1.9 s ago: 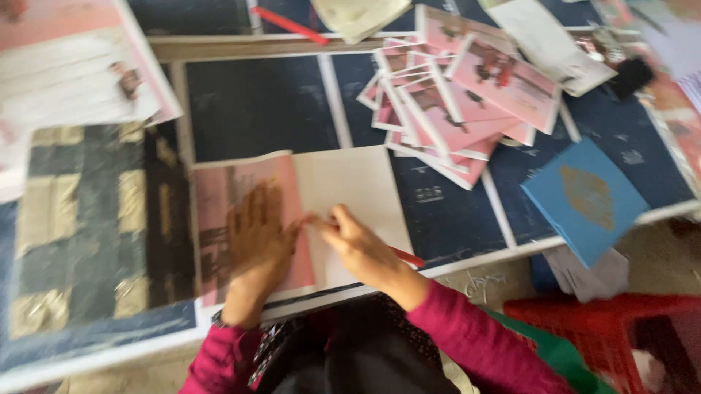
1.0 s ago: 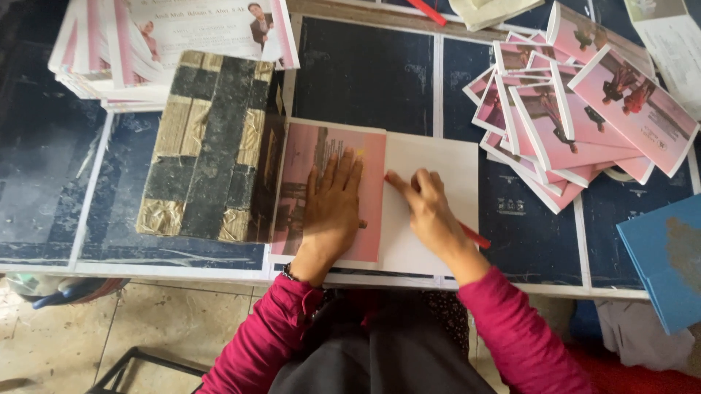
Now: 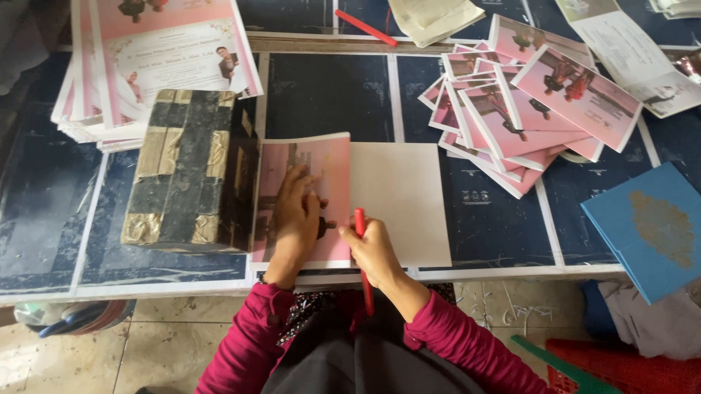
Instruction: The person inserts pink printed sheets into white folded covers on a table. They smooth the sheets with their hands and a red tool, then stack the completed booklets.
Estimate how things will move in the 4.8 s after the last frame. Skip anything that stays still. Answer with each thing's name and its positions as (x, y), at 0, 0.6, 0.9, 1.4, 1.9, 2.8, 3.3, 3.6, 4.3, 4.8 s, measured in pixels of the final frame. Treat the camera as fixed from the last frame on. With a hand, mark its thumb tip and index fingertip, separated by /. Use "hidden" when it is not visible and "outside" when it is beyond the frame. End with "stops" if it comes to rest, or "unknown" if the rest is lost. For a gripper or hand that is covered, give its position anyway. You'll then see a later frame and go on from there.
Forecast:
red pen: (364, 260) (538, 239) (548, 236) (397, 219) (362, 218) (381, 205) (395, 211) (388, 168) (367, 269) (515, 228)
pink printed invitation sheet: (303, 201) (522, 121) stops
pink printed invitation sheet: (383, 202) (383, 202) (383, 202) (322, 195) (303, 199) (305, 206) (310, 208) (313, 209) (305, 204) (479, 123)
left hand: (312, 195)/(318, 179) (449, 215)/(436, 198) (444, 215)/(433, 197) (296, 209)/(303, 173) (299, 219)/(298, 181) (336, 208)/(323, 173) (323, 205)/(324, 175) (321, 206)/(321, 176) (300, 202)/(309, 187) (378, 198)/(376, 191)
right hand: (343, 225)/(343, 227) (552, 197)/(537, 194) (581, 209)/(558, 193) (360, 222)/(363, 184) (313, 227)/(317, 190) (374, 203)/(365, 171) (358, 208)/(343, 207) (351, 151)/(337, 145) (345, 242)/(351, 232) (517, 182)/(510, 192)

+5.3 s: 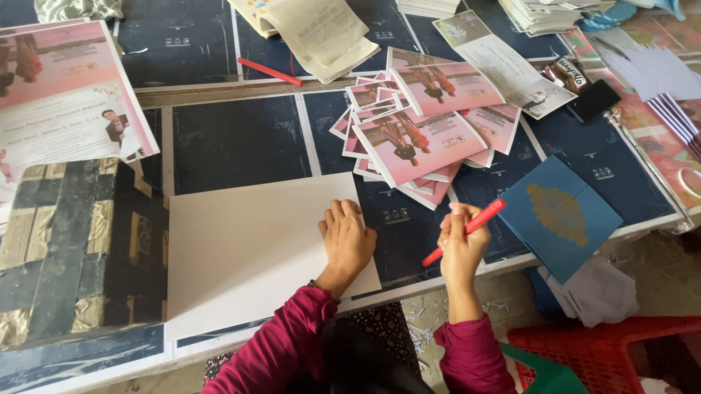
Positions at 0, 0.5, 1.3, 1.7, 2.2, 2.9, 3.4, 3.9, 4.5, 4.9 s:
red pen: (464, 232) (445, 230) (323, 242) (251, 253) (257, 255) (318, 267) (317, 230) (315, 284) (292, 302) (428, 219)
pink printed invitation sheet: (268, 252) (268, 252) (261, 244) (195, 254) (200, 250) (213, 253) (229, 251) (233, 250) (226, 249) (395, 131)
left hand: (364, 236)/(357, 215) (361, 233)/(351, 208) (247, 253)/(257, 227) (189, 280)/(201, 256) (195, 246)/(177, 224) (252, 243)/(245, 214) (257, 259)/(238, 213) (251, 255)/(237, 216) (227, 240)/(229, 226) (306, 226)/(305, 214)
right hand: (457, 209)/(450, 206) (436, 218)/(431, 215) (297, 246)/(299, 221) (212, 267)/(219, 230) (212, 266)/(212, 225) (291, 261)/(259, 249) (300, 240)/(264, 227) (298, 287)/(268, 288) (264, 279)/(270, 280) (413, 185)/(411, 188)

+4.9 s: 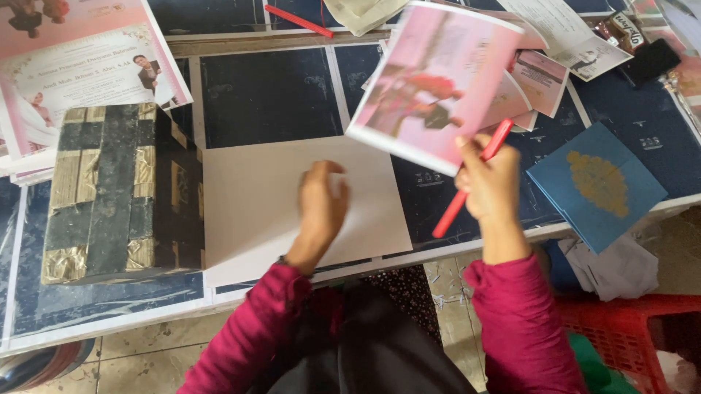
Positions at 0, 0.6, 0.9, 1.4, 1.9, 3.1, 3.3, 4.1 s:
red pen: (473, 178) (482, 229) (378, 209) (308, 216) (328, 213) (351, 265) (334, 244) (470, 213)
pink printed invitation sheet: (435, 88) (484, 67) stops
pink printed invitation sheet: (301, 208) (295, 203) (293, 187) (231, 206) (246, 208) (265, 208) (268, 208) (485, 77)
left hand: (341, 184)/(341, 171) (396, 191)/(386, 175) (293, 189)/(306, 166) (239, 208)/(244, 185) (280, 192)/(258, 165) (290, 210)/(270, 174) (295, 208)/(270, 176) (391, 194)/(380, 183)
right hand: (460, 142)/(457, 145) (457, 197)/(454, 192) (346, 205)/(344, 182) (256, 218)/(255, 185) (286, 212)/(280, 198) (319, 264)/(287, 259) (318, 234)/(310, 218) (460, 161)/(450, 168)

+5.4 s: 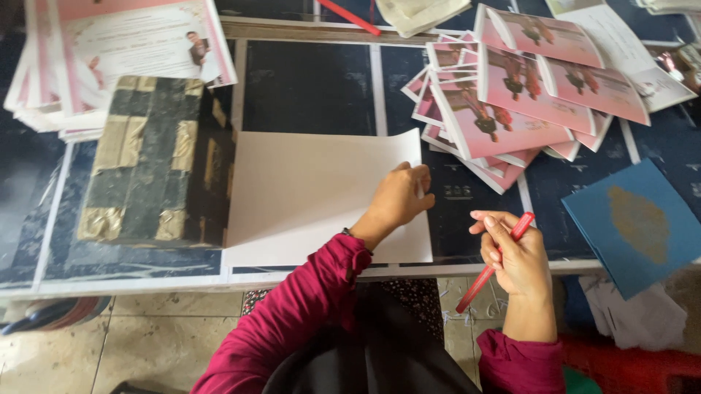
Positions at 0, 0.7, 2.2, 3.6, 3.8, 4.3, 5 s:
red pen: (495, 263) (348, 220) (373, 204) (428, 221) (518, 209) (530, 222) (341, 211)
pink printed invitation sheet: (326, 198) (272, 189) (281, 198) (380, 146) (505, 90) (518, 105) (518, 105)
pink printed invitation sheet: hidden (317, 205) (317, 205) (317, 205) (317, 205) (317, 205) (278, 196)
left hand: (435, 199)/(424, 190) (255, 202)/(255, 179) (301, 191)/(302, 160) (298, 174)/(297, 164) (385, 187)/(378, 181) (422, 209)/(414, 183) (260, 202)/(271, 178)
right hand: (487, 218)/(476, 215) (284, 212)/(295, 171) (335, 199)/(314, 196) (412, 187)/(416, 184) (526, 150)/(508, 163) (532, 187)/(509, 192) (304, 206)/(311, 169)

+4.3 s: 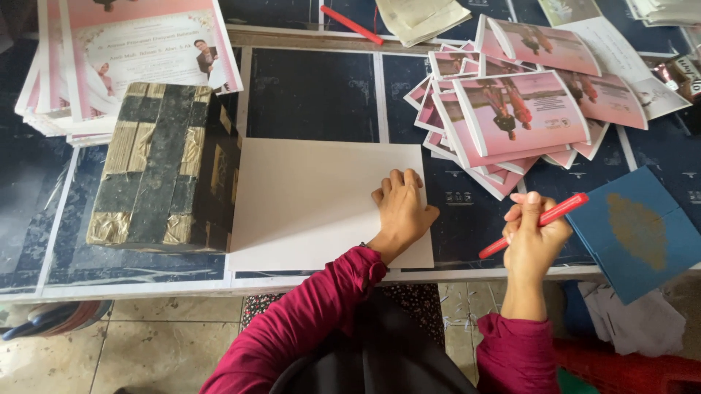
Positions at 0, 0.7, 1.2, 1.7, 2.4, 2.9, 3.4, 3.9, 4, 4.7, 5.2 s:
red pen: (533, 225) (348, 213) (324, 216) (345, 212) (378, 209) (372, 264) (350, 261) (514, 239) (507, 256) (478, 253) (339, 222)
pink printed invitation sheet: (329, 205) (290, 197) (265, 198) (274, 201) (283, 201) (284, 200) (285, 201) (513, 118) (524, 117) stops
pink printed invitation sheet: hidden (359, 178) (359, 178) (359, 178) (359, 178) (359, 178) (359, 178) (359, 178) (359, 178) (318, 203) (273, 196)
left hand: (426, 213)/(419, 187) (267, 204)/(278, 181) (266, 205)/(273, 172) (314, 204)/(299, 169) (307, 202)/(307, 171) (313, 211)/(305, 174) (292, 197)/(297, 186) (415, 203)/(407, 191) (430, 212)/(420, 192) (406, 197)/(403, 181) (268, 215)/(266, 182)
right hand: (535, 192)/(512, 196) (311, 209)/(318, 171) (277, 214)/(286, 178) (322, 214)/(321, 182) (351, 204)/(325, 198) (344, 264)/(319, 256) (324, 233)/(326, 237) (506, 194)/(495, 195) (490, 215)/(484, 212) (457, 217)/(451, 211) (285, 219)/(291, 180)

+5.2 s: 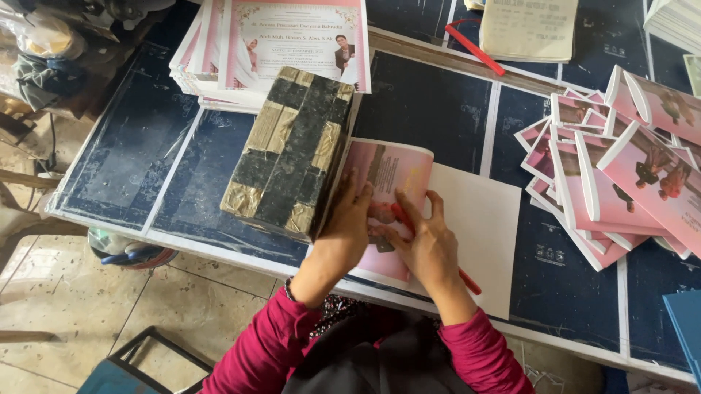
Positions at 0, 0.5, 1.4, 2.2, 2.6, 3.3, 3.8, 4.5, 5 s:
red pen: (437, 251) (440, 249) (466, 197) (468, 288) (621, 324) (562, 319) (433, 254) (468, 259) (460, 283)
pink printed invitation sheet: (381, 208) (376, 208) (373, 212) (407, 205) (644, 196) (678, 181) stops
pink printed invitation sheet: (476, 224) (476, 224) (476, 224) (476, 224) (476, 224) (500, 256) (379, 213) (368, 204) (381, 194)
left hand: (365, 222)/(369, 189) (412, 211)/(402, 182) (400, 217)/(404, 184) (392, 202)/(396, 190) (509, 253)/(502, 241) (475, 235)/(487, 198) (353, 229)/(366, 197) (424, 220)/(411, 181) (406, 213)/(413, 182)
right hand: (382, 231)/(397, 195) (409, 230)/(411, 196) (442, 171)/(426, 159) (454, 253)/(458, 251) (624, 277)/(611, 272) (539, 277)/(534, 267) (376, 233)/(393, 198) (422, 235)/(419, 211) (427, 274)/(407, 262)

